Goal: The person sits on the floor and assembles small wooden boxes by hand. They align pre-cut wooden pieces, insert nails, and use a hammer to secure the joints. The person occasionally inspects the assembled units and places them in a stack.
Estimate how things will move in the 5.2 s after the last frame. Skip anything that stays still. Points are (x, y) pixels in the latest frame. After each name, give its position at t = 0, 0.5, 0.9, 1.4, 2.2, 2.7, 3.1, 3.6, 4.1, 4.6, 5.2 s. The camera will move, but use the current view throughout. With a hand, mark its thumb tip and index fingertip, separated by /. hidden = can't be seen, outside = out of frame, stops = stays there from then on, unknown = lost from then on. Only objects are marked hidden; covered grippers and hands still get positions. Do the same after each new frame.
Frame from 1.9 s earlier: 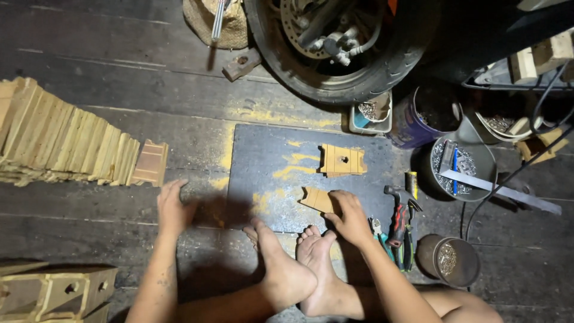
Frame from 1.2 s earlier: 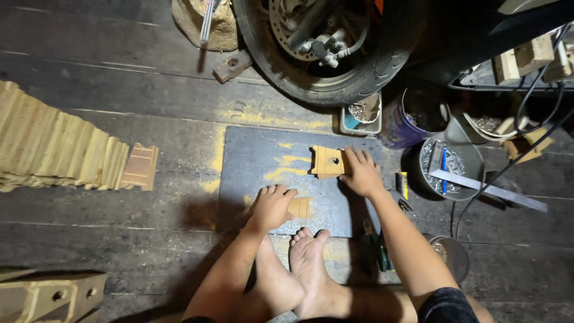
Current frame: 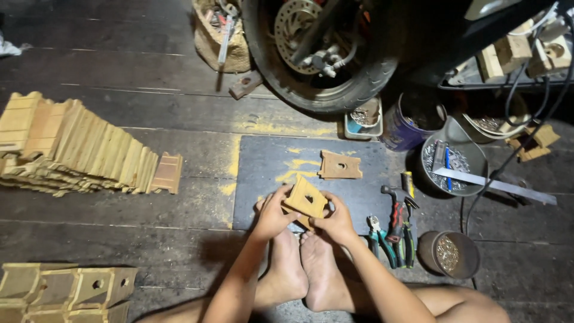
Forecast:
left hand: (303, 216)/(294, 194) (293, 221)/(286, 205) (293, 219)/(290, 210) (295, 221)/(292, 209) (302, 215)/(307, 210) (300, 217)/(305, 214) stops
right hand: (310, 220)/(323, 191) (312, 223)/(320, 194) (315, 223)/(316, 193) (312, 223)/(321, 214) (321, 222)/(326, 218) (320, 224)/(324, 215) (322, 223)/(324, 214) (342, 225)/(343, 214) (456, 249)/(456, 242) (439, 248)/(438, 242) (451, 250)/(455, 243)

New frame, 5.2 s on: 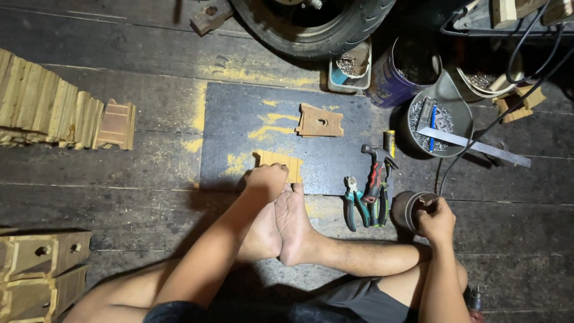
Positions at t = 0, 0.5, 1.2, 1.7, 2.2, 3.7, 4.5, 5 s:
left hand: (279, 180)/(281, 177) (281, 176)/(281, 177) (269, 187)/(276, 182) (284, 176)/(277, 178) stops
right hand: (423, 212)/(428, 205) (435, 215)/(443, 209) (435, 210)/(442, 204) (345, 181)/(355, 180) (301, 177)/(308, 175) (299, 178)/(305, 175) (299, 178)/(307, 175) (295, 178)/(301, 176)

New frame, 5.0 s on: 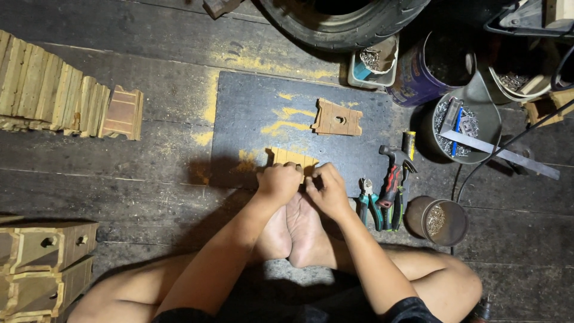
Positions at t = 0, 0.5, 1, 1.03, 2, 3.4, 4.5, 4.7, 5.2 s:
claw hammer with red and black handle: (394, 174) (394, 174) (394, 174) (394, 174) (394, 171) (339, 203) (330, 204) (339, 205) (328, 205)
right hand: (309, 179)/(315, 177) (313, 179)/(320, 178) (309, 180)/(314, 178) (309, 180)/(314, 178) (385, 179)/(396, 172) (320, 215)/(330, 201) (319, 218)/(326, 206) (323, 218)/(331, 207) (317, 218)/(324, 202)

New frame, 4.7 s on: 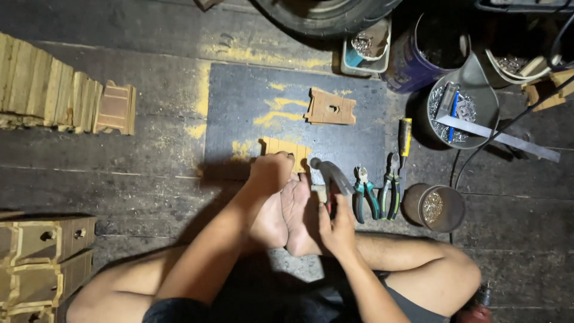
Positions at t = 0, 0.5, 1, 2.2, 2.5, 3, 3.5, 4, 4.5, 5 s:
claw hammer with red and black handle: (329, 191) (318, 191) (319, 194) (330, 189) (327, 192) (331, 192) (322, 185) (349, 176) (348, 181) (348, 181)
left hand: (291, 167)/(285, 173) (289, 168)/(286, 173) (290, 168)/(286, 171) (291, 168)/(288, 170) (289, 168)/(286, 173) (289, 169)/(289, 170) (288, 171)/(288, 169) (280, 177)/(291, 161) (269, 174)/(270, 154) (268, 175)/(266, 165)
right hand: (317, 207)/(325, 195) (311, 207)/(318, 191) (313, 207)/(319, 191) (318, 205)/(324, 189) (320, 208)/(323, 194) (319, 208)/(327, 193) (322, 204)/(326, 192) (345, 186)/(355, 167) (432, 204)/(434, 198) (429, 204)/(428, 202)

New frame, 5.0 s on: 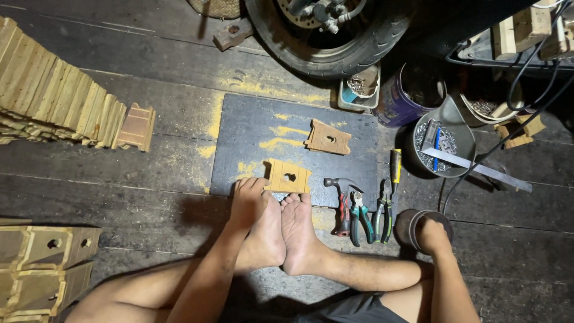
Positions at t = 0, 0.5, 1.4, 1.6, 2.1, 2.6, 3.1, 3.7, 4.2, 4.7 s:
right hand: (419, 229)/(418, 227) (420, 230)/(422, 228) (425, 213)/(431, 214) (372, 199)/(375, 197) (278, 190)/(278, 184) (278, 189)/(281, 188) (280, 191)/(286, 191) (281, 193)/(287, 196) (276, 189)/(287, 193) (281, 193)/(287, 191)

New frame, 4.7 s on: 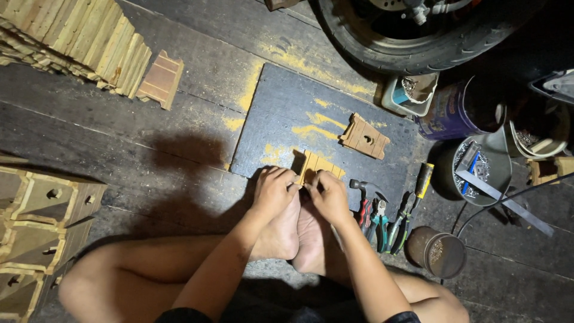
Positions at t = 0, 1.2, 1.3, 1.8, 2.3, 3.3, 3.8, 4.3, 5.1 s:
claw hammer with red and black handle: (365, 206) (368, 216) (369, 214) (324, 210) (330, 211) (324, 219) (332, 220) (328, 215) (318, 210)
left hand: (298, 187)/(294, 183) (303, 183)/(297, 180) (298, 180)/(295, 178) (293, 178)/(290, 170) stops
right hand: (308, 188)/(315, 188) (361, 225)/(367, 212) (358, 222)/(371, 205) (310, 223)/(325, 204) (313, 219)/(323, 211) (311, 222)/(316, 223) (314, 224)/(321, 225) (313, 224)/(319, 225) (312, 224)/(316, 209)

